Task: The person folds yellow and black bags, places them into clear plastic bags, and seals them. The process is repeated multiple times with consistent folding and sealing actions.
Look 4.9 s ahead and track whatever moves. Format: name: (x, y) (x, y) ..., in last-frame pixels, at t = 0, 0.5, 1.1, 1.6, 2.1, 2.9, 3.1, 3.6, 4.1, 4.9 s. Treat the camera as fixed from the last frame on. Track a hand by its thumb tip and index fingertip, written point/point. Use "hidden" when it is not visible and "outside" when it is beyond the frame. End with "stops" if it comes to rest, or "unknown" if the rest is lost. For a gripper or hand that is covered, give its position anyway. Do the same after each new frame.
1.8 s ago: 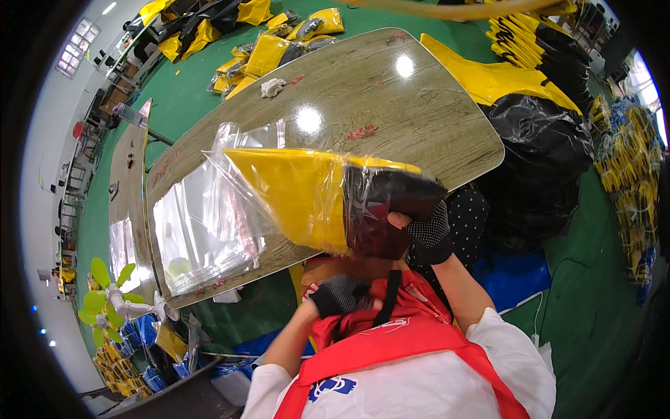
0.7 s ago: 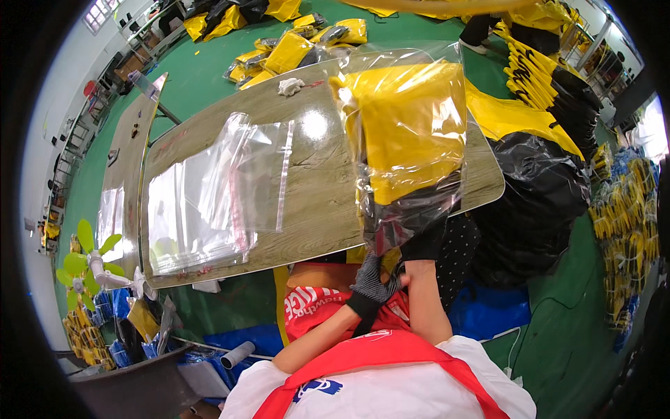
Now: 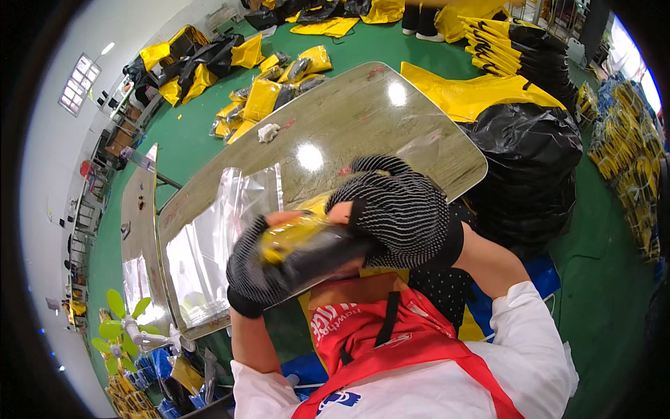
folded yellow and black bag in clear plastic: (312, 243) (302, 235) (329, 296) (332, 282) (332, 282) (319, 279) (325, 267) (331, 273) (346, 288) (187, 168)
left hand: (305, 266)/(280, 226) (210, 260)/(229, 221) (216, 225)/(238, 226) (259, 219)/(269, 215) (263, 221)/(266, 214) (227, 231)/(238, 225) (242, 269)/(248, 261) (245, 286)/(253, 264) (323, 316)/(318, 300) (371, 182)/(350, 153)
right hand: (359, 252)/(341, 198) (365, 153)/(354, 162) (346, 178)/(353, 188) (343, 168)/(347, 161) (260, 208)/(262, 200) (339, 173)/(335, 181) (367, 201)/(356, 202) (360, 224)/(351, 213) (390, 272)/(391, 245) (459, 142)/(463, 138)

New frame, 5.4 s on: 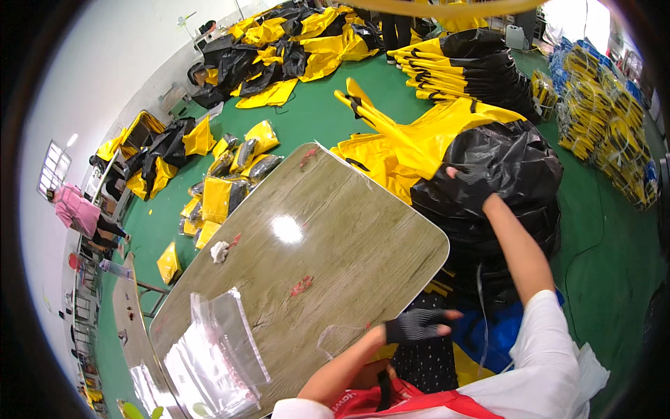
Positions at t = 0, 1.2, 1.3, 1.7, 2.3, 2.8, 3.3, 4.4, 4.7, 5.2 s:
yellow and black bag: (455, 157) (375, 332) (381, 322) (278, 344) (279, 332) (248, 346) (290, 377) (302, 380) (308, 384) (323, 382)
left hand: (446, 330)/(456, 309) (241, 291)/(266, 296) (268, 290)/(269, 290) (173, 350)/(166, 342) (293, 326)/(276, 304) (332, 337)/(314, 303) (240, 372)/(227, 354) outside outside outside
right hand: (460, 170)/(458, 169) outside outside (369, 301)/(358, 269) (375, 190)/(386, 179) (203, 209)/(200, 195) (390, 354)/(364, 359) outside/(313, 414) outside outside

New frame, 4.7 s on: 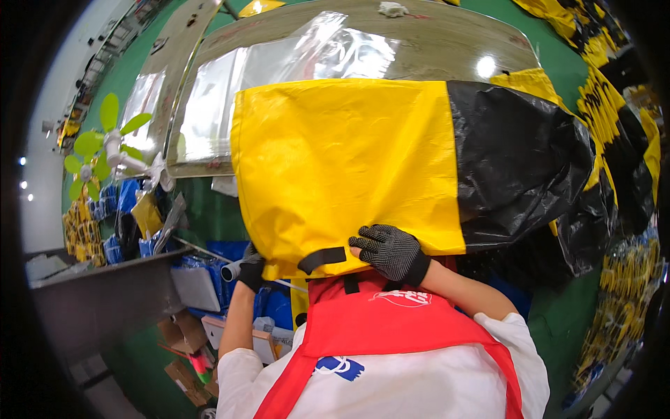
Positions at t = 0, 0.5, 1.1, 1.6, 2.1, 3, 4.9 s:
yellow and black bag: (403, 173) (408, 184) (400, 185) (407, 175) (395, 149) (387, 139) (360, 132)
left hand: (264, 243)/(266, 235) (229, 217)/(255, 217) (236, 235)/(244, 226) (306, 182)/(307, 138) (437, 188)/(451, 160) (254, 153)/(235, 140) (439, 173)/(447, 159)
right hand: (367, 256)/(354, 251) (346, 265)/(338, 254) (467, 209)/(480, 175) (421, 252)/(421, 245) (421, 149)/(419, 140) (412, 122)/(426, 124) (427, 166)/(426, 142)

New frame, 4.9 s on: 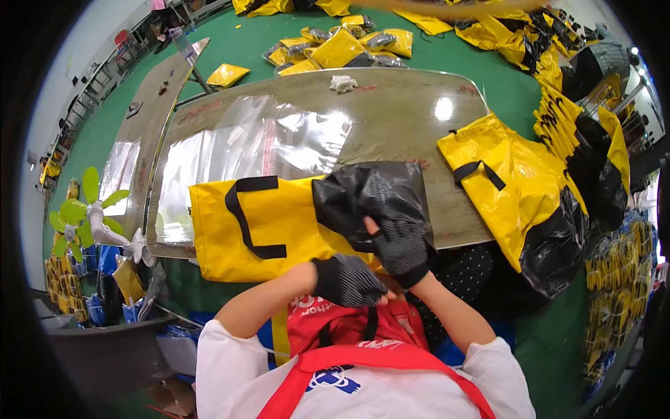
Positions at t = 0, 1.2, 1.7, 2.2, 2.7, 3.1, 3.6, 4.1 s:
yellow and black bag: (312, 222) (371, 220) (395, 239) (420, 253) (428, 260) (409, 188) (415, 194) (420, 212)
clear plastic bag: (304, 147) (304, 147) (304, 147) (304, 147) (304, 147) (304, 147) (311, 168) (322, 181)
left hand: (388, 249)/(395, 233) (373, 199)/(356, 177) (425, 211)/(426, 190) (436, 220)/(431, 202) (433, 206)/(440, 196) (377, 207)/(366, 199) (326, 110)/(320, 103) (331, 227)/(333, 202)
right hand: (377, 244)/(373, 223) (338, 241)/(348, 213) (370, 267)/(364, 251) (469, 271)/(470, 255) (472, 243)/(473, 230) (446, 216)/(439, 205) (454, 225)/(444, 215) (467, 242)/(457, 225)

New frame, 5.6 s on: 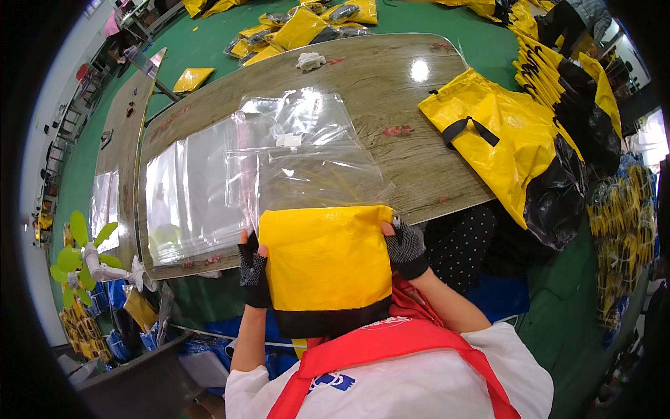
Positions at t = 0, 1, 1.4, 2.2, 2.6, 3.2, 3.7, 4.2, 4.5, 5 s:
yellow and black bag: (327, 270) (327, 272) (337, 275) (344, 272) (349, 280) (352, 283) (364, 265) (373, 172) (389, 183) (410, 136)
clear plastic bag: (319, 173) (315, 178) (315, 178) (324, 178) (337, 192) (344, 222) (355, 210) (338, 167) (339, 161) (381, 121)
left hand: (263, 246)/(249, 228) (265, 241)/(265, 222) (280, 261)/(282, 252) (279, 271)/(295, 256) (313, 305)/(314, 288) (298, 283)/(302, 263) (334, 327)/(330, 291) (357, 258)/(349, 234) (377, 221)/(408, 162) (414, 181)/(382, 140)
right hand: (383, 225)/(385, 227) (397, 210)/(392, 208) (388, 206)/(386, 207) (397, 280)/(399, 255) (404, 287)/(398, 261) (397, 281)/(390, 248) (412, 286)/(415, 258) (411, 214)/(434, 174) (405, 226)/(425, 179) (469, 184)/(465, 167)

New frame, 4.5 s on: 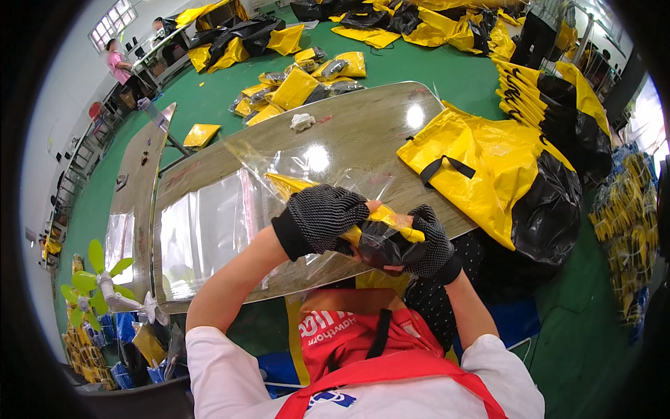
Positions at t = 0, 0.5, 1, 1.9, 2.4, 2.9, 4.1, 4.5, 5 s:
yellow and black bag: (366, 222) (389, 181) (380, 176) (371, 182) (374, 142) (455, 311) (342, 293) (336, 288) (337, 290)
clear plastic bag: (314, 204) (355, 171) (356, 178) (368, 195) (369, 157) (445, 272) (334, 250) (329, 245) (328, 246)
left hand: (357, 254)/(377, 203) (378, 216)/(349, 187) (389, 252)/(379, 204) (263, 163)/(272, 152) (217, 97)/(240, 83) unknown
right hand: (387, 260)/(399, 216) (446, 217)/(442, 202) (428, 207)/(445, 155) (438, 165)/(430, 157) (463, 102)/(452, 105) (470, 197)/(455, 207) (371, 187)/(377, 181) (375, 182)/(373, 176) (369, 169)/(369, 165)

